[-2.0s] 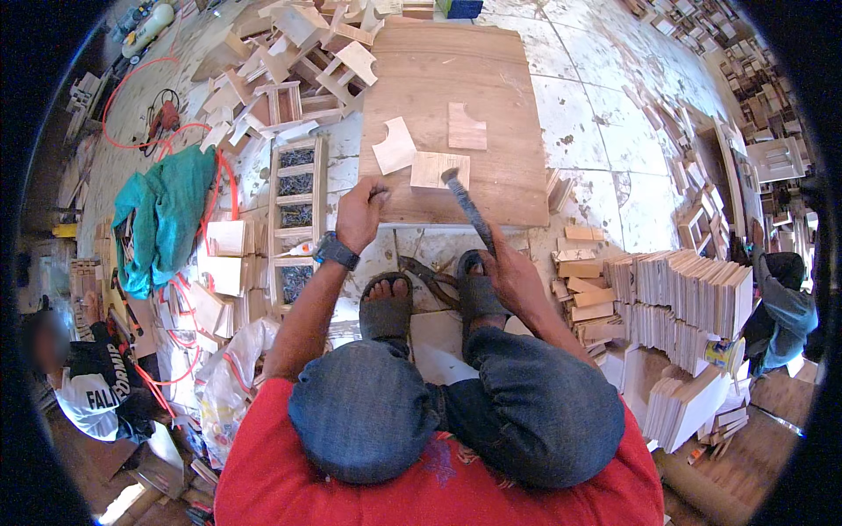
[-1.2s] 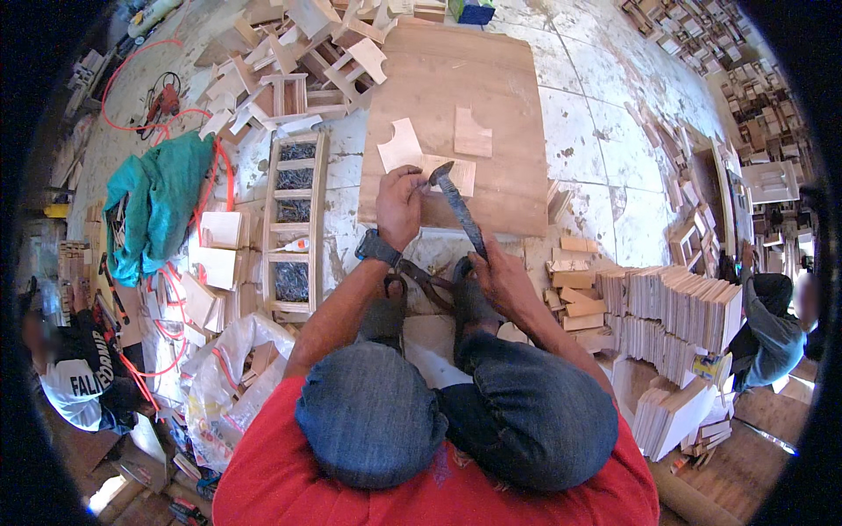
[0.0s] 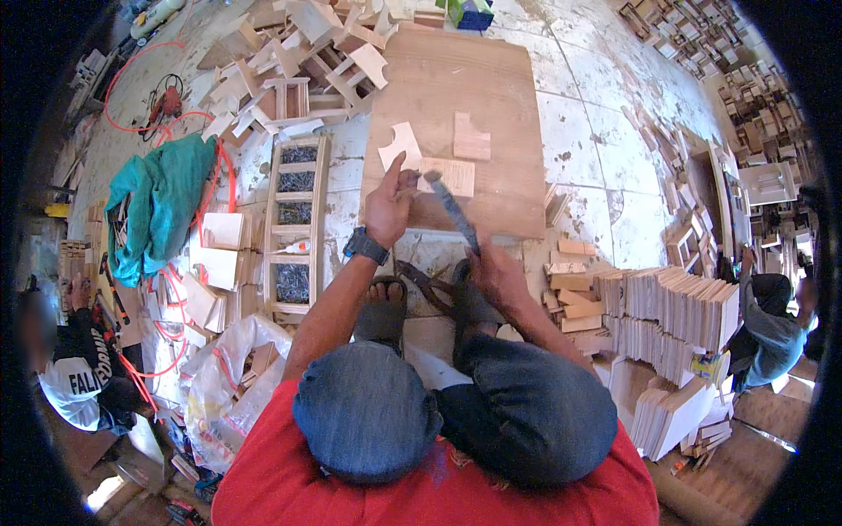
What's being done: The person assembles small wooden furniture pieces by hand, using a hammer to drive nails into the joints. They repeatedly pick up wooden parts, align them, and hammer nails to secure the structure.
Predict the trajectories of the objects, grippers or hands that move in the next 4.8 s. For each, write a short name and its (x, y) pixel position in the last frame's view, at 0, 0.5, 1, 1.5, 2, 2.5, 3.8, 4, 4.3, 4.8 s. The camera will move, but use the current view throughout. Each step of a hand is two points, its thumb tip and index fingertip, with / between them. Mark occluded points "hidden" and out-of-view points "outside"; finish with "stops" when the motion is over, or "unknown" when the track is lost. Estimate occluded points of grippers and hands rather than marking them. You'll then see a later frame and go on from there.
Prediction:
metal hammer with dark handle: (454, 212) (529, 172) (526, 158) (526, 158) (526, 158) (526, 171) (509, 196) (506, 198) (490, 203) (497, 122)
notched plywood panel: (470, 138) (470, 138) (470, 127) (457, 163) (459, 150) (462, 148) (462, 148) (462, 148) (460, 141) (457, 151)
left hand: (411, 192)/(401, 154) (445, 200)/(464, 152) (441, 211)/(426, 167) (449, 198)/(430, 148) (453, 183)/(430, 135) (303, 276)/(295, 265) (440, 176)/(448, 163) (449, 174)/(460, 156) (447, 174)/(453, 151) (445, 181)/(429, 136)
right hand: (470, 253)/(476, 222) (526, 187)/(536, 180) (463, 150)/(486, 135) (473, 177)/(472, 164) (472, 165)/(473, 151) (520, 215)/(540, 196) (509, 263)/(520, 240) (509, 270)/(522, 242) (505, 273)/(516, 238) (472, 162)/(486, 150)

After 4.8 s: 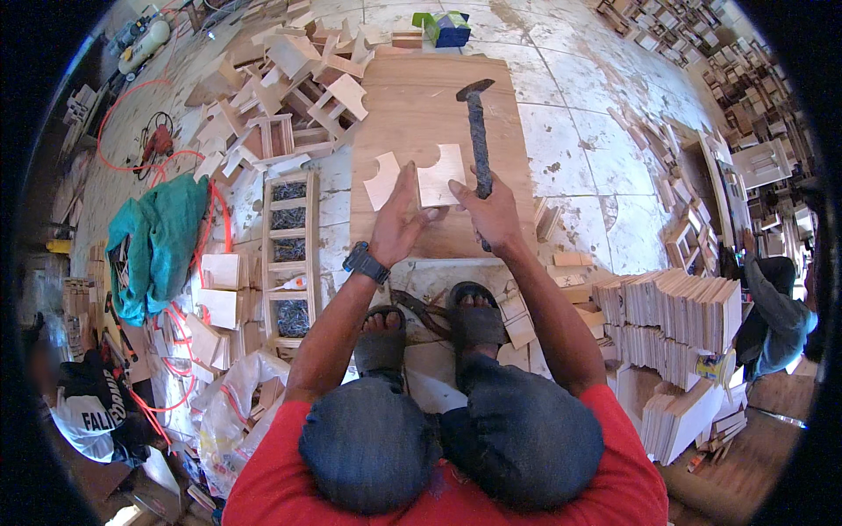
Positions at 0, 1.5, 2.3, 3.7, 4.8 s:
metal hammer with dark handle: (479, 145) (481, 227) (477, 225) (499, 241) (469, 231)
left hand: (432, 210)/(412, 166) (422, 208)/(434, 174) (428, 212)/(433, 175) (299, 314)/(294, 312) (430, 210)/(432, 202)
right hand: (457, 188)/(471, 173) (501, 284)/(507, 239) (497, 279)/(505, 246) (496, 289)/(508, 262) (487, 291)/(495, 250)

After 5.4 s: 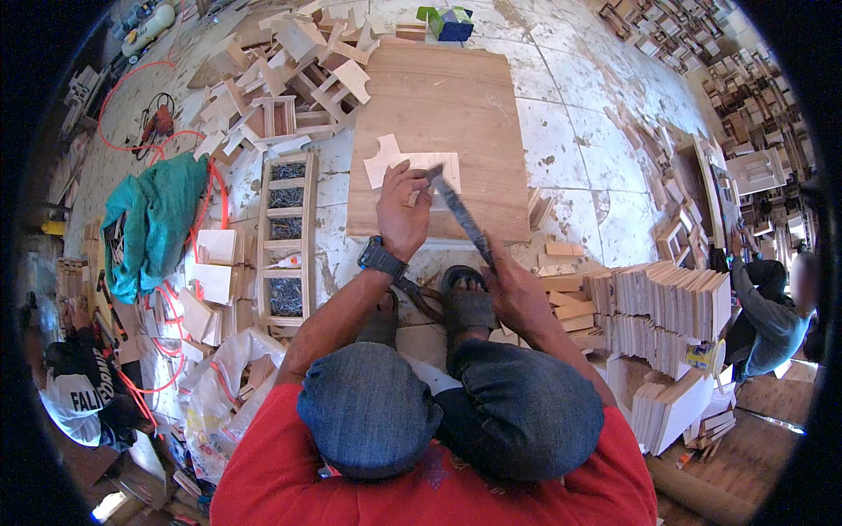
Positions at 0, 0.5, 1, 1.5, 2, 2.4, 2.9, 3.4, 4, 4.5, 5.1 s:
metal hammer with dark handle: (460, 214) (472, 209) (461, 206) (464, 213) (470, 214) (472, 213) (472, 213) (468, 213) (477, 192) (525, 195) (477, 196)
left hand: (427, 191)/(428, 184) (433, 194)/(389, 148) (433, 199)/(395, 151) (424, 204)/(389, 157) (292, 301)/(288, 296) (283, 301)/(281, 296) (289, 307)/(289, 300) (366, 203)/(367, 191) (426, 176)/(429, 170) (436, 187)/(424, 149) (441, 192)/(421, 139)
right hand: (489, 272)/(494, 231) (493, 267)/(498, 228) (490, 264)/(497, 221) (485, 265)/(491, 232) (478, 267)/(486, 233) (479, 267)/(487, 234) (481, 268)/(488, 234) (480, 267)/(489, 232) (484, 256)/(497, 215) (494, 247)/(512, 203) (487, 246)/(495, 213)

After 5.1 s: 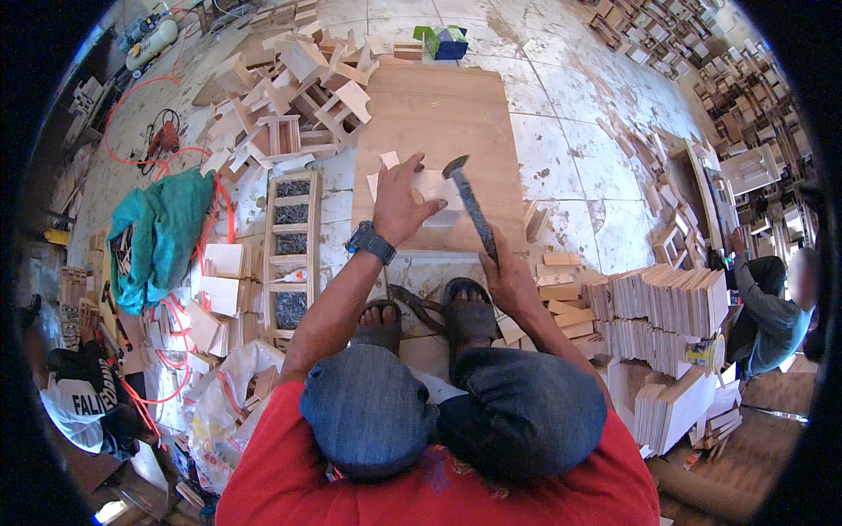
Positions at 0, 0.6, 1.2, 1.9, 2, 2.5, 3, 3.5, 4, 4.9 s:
metal hammer with dark handle: (474, 208) (496, 186) (496, 186) (496, 186) (496, 186) (496, 186) (496, 186) (499, 202) (508, 218) (510, 244)
small wooden box frame: (442, 214) (461, 214) (438, 197) (439, 192) (441, 196) (441, 214) (442, 212) (451, 210) stops
notched plywood panel: (435, 188) (436, 207) (421, 199) (425, 182) (423, 185) hidden hidden hidden hidden hidden
notched plywood panel: (382, 172) (382, 172) (387, 166) (461, 163) (447, 167) (441, 181) stops
left hand: (440, 207)/(420, 156) (427, 234)/(440, 221) (391, 198)/(369, 158) (435, 220)/(416, 186) (436, 221)/(428, 196) (443, 218)/(441, 204) (438, 222)/(432, 203) (299, 309)/(296, 303) (293, 320)/(287, 314) (442, 207)/(453, 196)
right hand: (485, 257)/(493, 225) (477, 235)/(480, 206) (437, 232)/(453, 191) (480, 201)/(482, 186) (470, 210)/(469, 187) (461, 221)/(456, 193) (464, 212)/(458, 191) (487, 244)/(505, 219) (501, 257)/(515, 233) (499, 275)/(502, 267)

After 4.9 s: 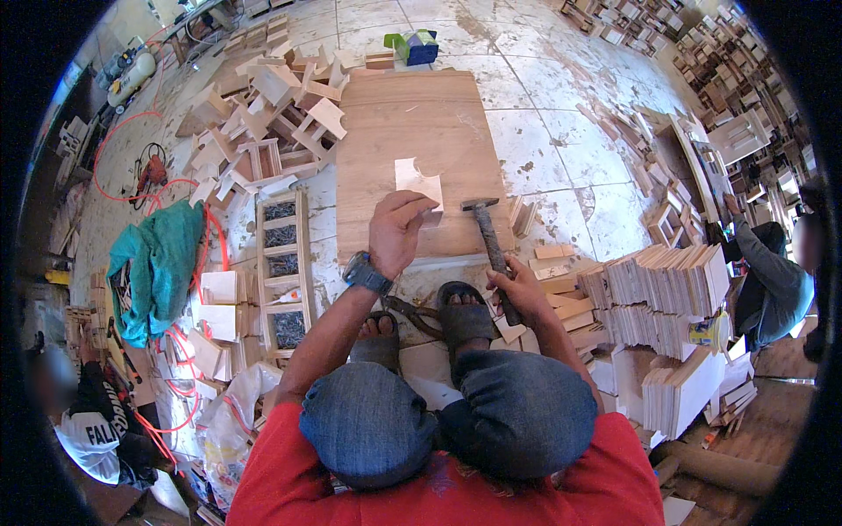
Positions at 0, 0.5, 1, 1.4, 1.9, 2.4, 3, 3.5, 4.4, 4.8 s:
metal hammer with dark handle: (491, 245) (472, 229) (465, 234) (518, 198) (491, 213) stops
small wooden box frame: (429, 217) (429, 217) (430, 217) (430, 219) (429, 216) (425, 212) (426, 198) (425, 214) stops
notched plywood panel: (417, 181) (413, 177) (403, 180) (416, 190) (413, 189) (416, 185) (416, 128) (416, 184) stops
left hand: (422, 214)/(431, 202) (427, 211)/(430, 191) (421, 218)/(426, 176) (412, 209)/(392, 175) (414, 197)/(415, 209) (411, 185)/(420, 195) (406, 140)/(403, 161) (415, 186)/(419, 196) stops
right hand: (490, 275)/(492, 267) (489, 289)/(497, 247) (487, 283)/(495, 239) (512, 242)/(524, 216) (439, 225)/(451, 174) (427, 222)/(431, 179) (431, 221)/(437, 179) stops

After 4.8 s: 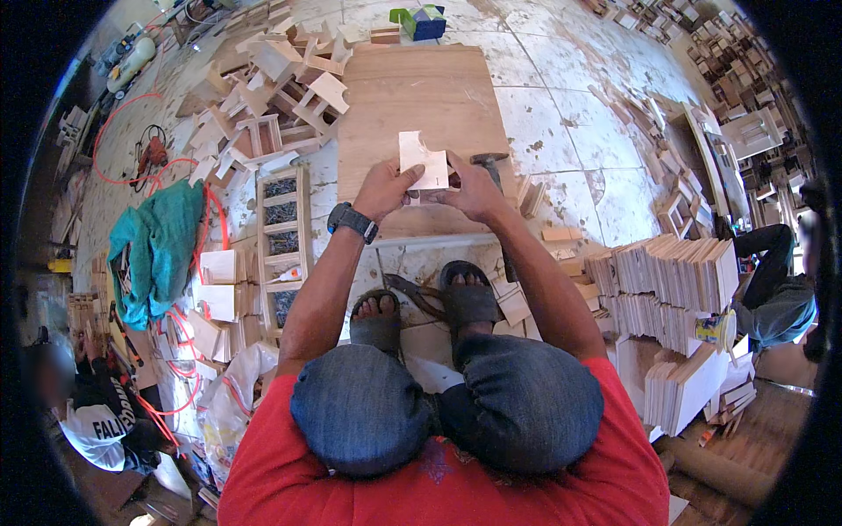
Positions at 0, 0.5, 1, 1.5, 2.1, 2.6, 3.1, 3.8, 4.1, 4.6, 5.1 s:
metal hammer with dark handle: (499, 188) (499, 188) (499, 188) (499, 188) (499, 188) (499, 210) (484, 201) (484, 201) (480, 208) (477, 228) (479, 229)
left hand: (425, 165)/(423, 174) (424, 165)/(423, 173) (422, 165)/(421, 174) (424, 166)/(421, 175) (423, 166)/(420, 173) (424, 169)/(418, 176) (424, 169)/(417, 175) (425, 166)/(418, 177) (423, 168)/(415, 174) (367, 163)/(365, 148) (295, 312)/(288, 307)
right hand: (435, 196)/(442, 151) (434, 198)/(442, 154) (432, 198)/(441, 151) (432, 199)/(440, 154) (433, 200)/(445, 154) (498, 238)/(509, 220) (500, 253)/(512, 209) (498, 247)/(508, 208) (496, 251)/(505, 217) (480, 261)/(485, 243) (480, 261)/(489, 242)

